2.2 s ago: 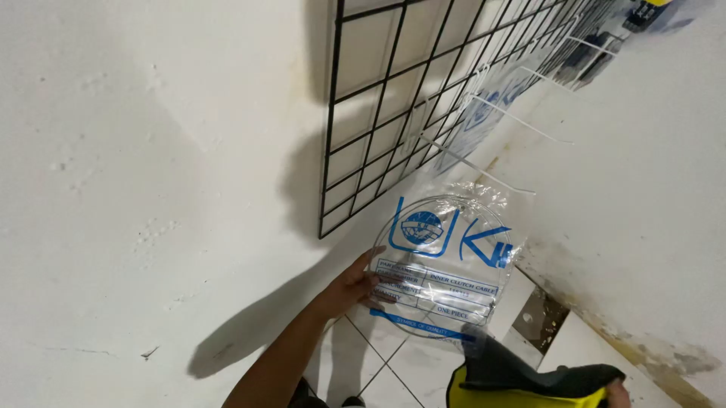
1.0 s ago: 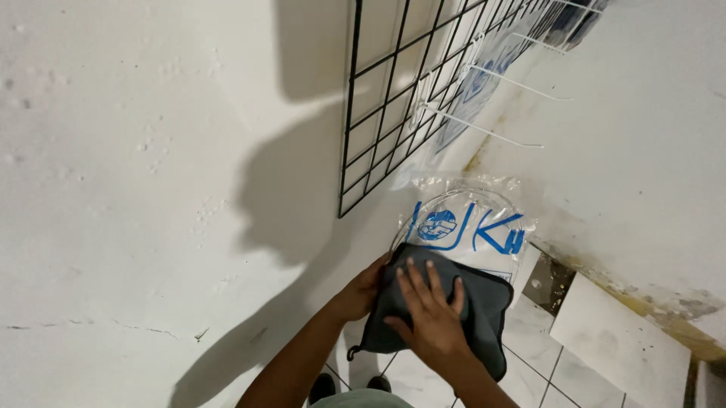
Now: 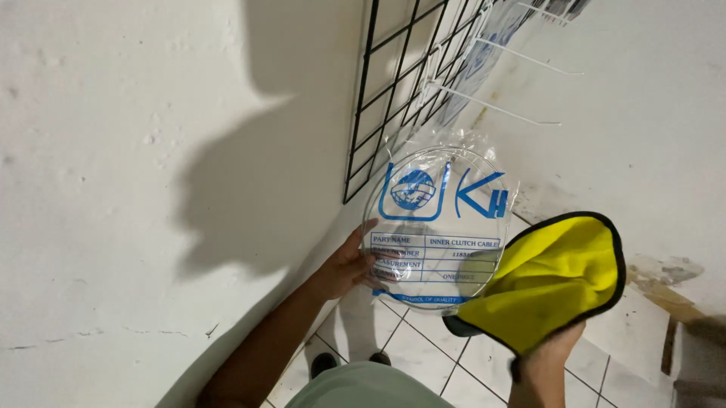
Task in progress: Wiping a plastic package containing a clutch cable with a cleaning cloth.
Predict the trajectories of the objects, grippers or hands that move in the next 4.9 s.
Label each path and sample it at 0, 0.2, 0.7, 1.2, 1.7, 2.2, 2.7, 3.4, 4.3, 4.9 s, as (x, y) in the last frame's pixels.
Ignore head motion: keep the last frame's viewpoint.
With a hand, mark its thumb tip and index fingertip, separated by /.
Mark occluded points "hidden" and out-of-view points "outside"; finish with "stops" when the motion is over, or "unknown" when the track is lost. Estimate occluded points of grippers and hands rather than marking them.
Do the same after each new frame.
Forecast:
clear plastic clutch cable package with blue print: (438, 227) (444, 226) (441, 239) (433, 243) (427, 248) (418, 242) (419, 243) (422, 249) (413, 259) (412, 253)
gray and yellow cleaning cloth: (544, 283) (527, 281) (470, 295) (462, 292) (460, 297) (451, 280) (454, 281) (452, 290) (471, 265) (462, 269)
left hand: (376, 257)/(380, 213) (377, 260)/(380, 217) (372, 244)/(384, 224) (369, 244)/(380, 221) (370, 248)/(386, 226) (363, 245)/(373, 217) (363, 242)/(371, 212) (359, 235)/(373, 215) (362, 244)/(374, 223) (358, 244)/(372, 222)
right hand: (509, 281)/(524, 257) (508, 281)/(520, 246) (498, 282)/(491, 282) (494, 283)/(487, 277) (475, 286)/(475, 274) (476, 263)/(474, 257) (485, 252)/(478, 251) (483, 276)/(477, 264) (505, 243)/(496, 242) (477, 256)/(478, 245)

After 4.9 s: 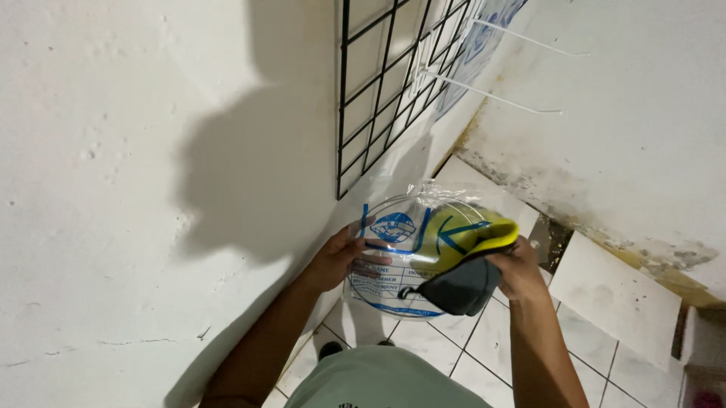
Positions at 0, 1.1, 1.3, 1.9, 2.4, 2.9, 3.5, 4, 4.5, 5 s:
clear plastic clutch cable package with blue print: (415, 249) (407, 260) (407, 257) (409, 245) (415, 261) (382, 292) (406, 263) (418, 280) (404, 288) (419, 280)
gray and yellow cleaning cloth: (467, 263) (461, 250) (458, 249) (456, 260) (459, 268) (429, 274) (450, 270) (463, 289) (468, 288) (465, 273)
left hand: (360, 241)/(373, 219) (359, 248)/(372, 231) (363, 247)/(375, 230) (358, 238)/(367, 215) (394, 243)/(380, 194) (428, 243)/(429, 240) (410, 225)/(415, 224) (413, 272)/(421, 241) (394, 252)/(400, 253) (397, 255)/(404, 256)
right hand: (483, 249)/(484, 238) (481, 236)/(481, 220) (469, 231)/(472, 214) (476, 236)/(472, 229) (468, 265)/(464, 257) (431, 264)/(428, 259) (464, 272)/(458, 269) (465, 284)/(463, 278) (480, 279)/(478, 268) (476, 274)/(477, 250)

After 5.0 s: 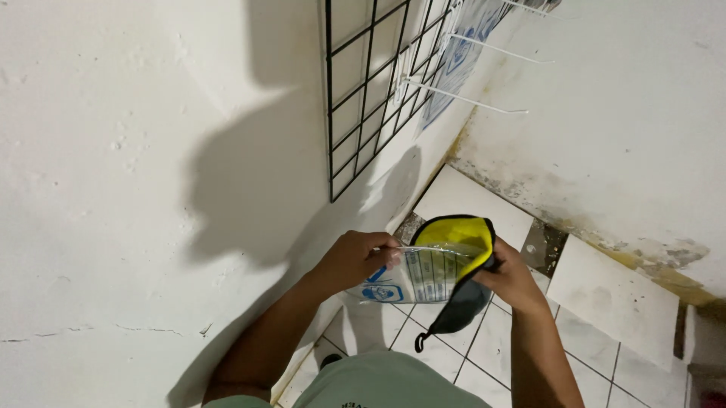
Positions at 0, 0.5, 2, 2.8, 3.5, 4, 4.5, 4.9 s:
clear plastic clutch cable package with blue print: (413, 275) (410, 266) (397, 264) (394, 270) (384, 303) (398, 269) (405, 255) (410, 252)
gray and yellow cleaning cloth: (459, 272) (451, 268) (450, 264) (446, 274) (428, 280) (455, 281) (469, 266) (481, 229)
left hand: (391, 252)/(398, 253) (393, 250)/(398, 252) (392, 248)/(397, 244) (408, 262)/(413, 229) (416, 246)/(419, 244) (389, 218)/(387, 221) (367, 206)/(368, 208) (400, 225)/(400, 224)
right hand: (471, 272)/(471, 248) (469, 257)/(473, 240) (467, 241)/(471, 231) (462, 268)/(454, 255) (454, 273)/(447, 267) (486, 279)/(475, 265) (509, 247)/(506, 239) (480, 251)/(474, 248)

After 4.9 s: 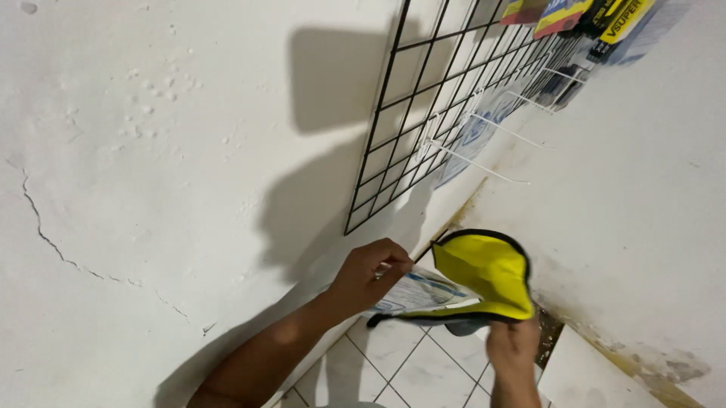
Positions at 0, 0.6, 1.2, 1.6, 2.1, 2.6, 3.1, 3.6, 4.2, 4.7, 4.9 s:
clear plastic clutch cable package with blue print: (413, 292) (413, 304) (403, 302) (377, 336) (379, 325) (334, 290) (390, 304) (397, 305) (302, 307) (375, 301) (377, 303)
gray and yellow cleaning cloth: (482, 283) (470, 321) (459, 319) (438, 340) (425, 342) (403, 342) (432, 331) (444, 334) (403, 322) (418, 324) (425, 328)
left hand: (406, 265)/(407, 263) (399, 266)/(398, 263) (361, 246)/(363, 227) (417, 310)/(412, 307) (413, 307)/(428, 276) (422, 301)/(442, 285) (395, 271)/(401, 240) (376, 265)/(377, 239) (409, 290)/(418, 253) (378, 272)/(377, 236) (364, 262)/(355, 227)
right hand: (480, 305)/(474, 301) (488, 304)/(485, 298) (485, 308)/(484, 294) (447, 333)/(443, 317) (437, 337)/(433, 319) (432, 323)/(430, 316) (450, 319)/(450, 325) (463, 319)/(468, 321) (416, 300)/(426, 312) (443, 312)/(446, 322) (454, 318)/(457, 326)

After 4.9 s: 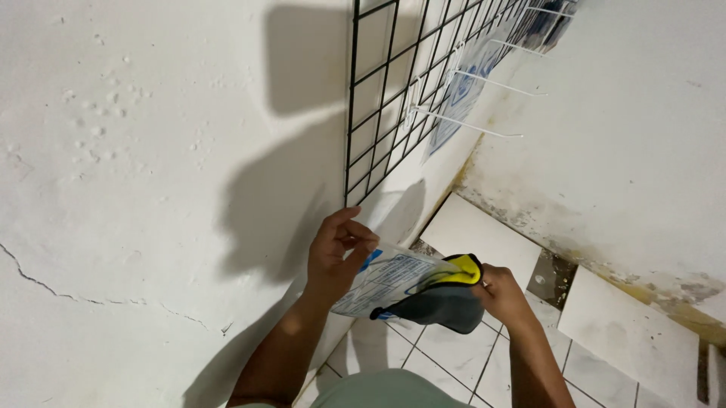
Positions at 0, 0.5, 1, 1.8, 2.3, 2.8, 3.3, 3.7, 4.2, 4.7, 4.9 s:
clear plastic clutch cable package with blue print: (391, 280) (400, 290) (398, 304) (402, 307) (396, 304) (385, 311) (422, 280) (420, 282) (448, 269) (460, 242) (459, 242)
gray and yellow cleaning cloth: (442, 297) (467, 301) (453, 304) (454, 286) (451, 286) (446, 295) (460, 297) (467, 302) (499, 287) (516, 262) (513, 261)
left hand: (372, 243)/(359, 209) (361, 248)/(350, 213) (421, 280)/(422, 275) (419, 276)/(423, 272) (413, 276)/(414, 269) (442, 266)/(442, 263) (428, 250)/(428, 248) (410, 232)/(409, 233) (403, 253)/(419, 221) (403, 265)/(413, 228) (398, 264)/(409, 223)
right hand: (469, 284)/(474, 290) (499, 289)/(497, 285) (479, 293)/(475, 280) (471, 274)/(470, 267) (469, 273)/(465, 267) (455, 279)/(450, 277) (483, 285)/(480, 291) (494, 294)/(491, 289) (547, 254)/(542, 255) (568, 226)/(565, 227) (566, 219)/(563, 222)

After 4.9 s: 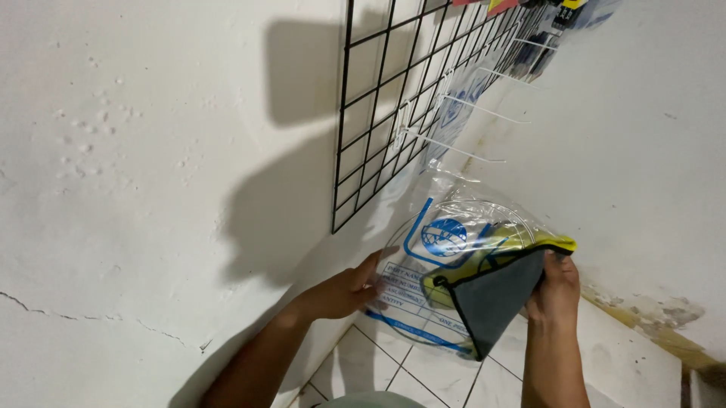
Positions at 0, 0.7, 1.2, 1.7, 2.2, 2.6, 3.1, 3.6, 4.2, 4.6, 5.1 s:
clear plastic clutch cable package with blue print: (445, 266) (439, 244) (443, 244) (431, 258) (415, 263) (412, 253) (404, 253) (404, 253) (395, 254) (393, 253) (406, 242)
gray and yellow cleaning cloth: (497, 288) (564, 278) (497, 277) (472, 289) (449, 278) (451, 277) (425, 276) (422, 278) (421, 282) (427, 281) (433, 264)
left hand: (383, 287)/(395, 245) (365, 277)/(373, 235) (368, 283)/(373, 240) (365, 281)/(368, 234) (372, 286)/(381, 252) (373, 289)/(382, 254) (364, 290)/(377, 249) (365, 298)/(379, 258) (361, 292)/(371, 251) (359, 294)/(373, 255) (358, 292)/(374, 259)
right hand: (549, 248)/(547, 251) (646, 304)/(631, 271) (531, 285)/(538, 260) (499, 268)/(502, 247) (429, 286)/(427, 254) (429, 261)/(442, 222) (411, 263)/(417, 225) (412, 263)/(418, 228) (407, 267)/(412, 231) (402, 265)/(404, 233) (424, 248)/(433, 209)

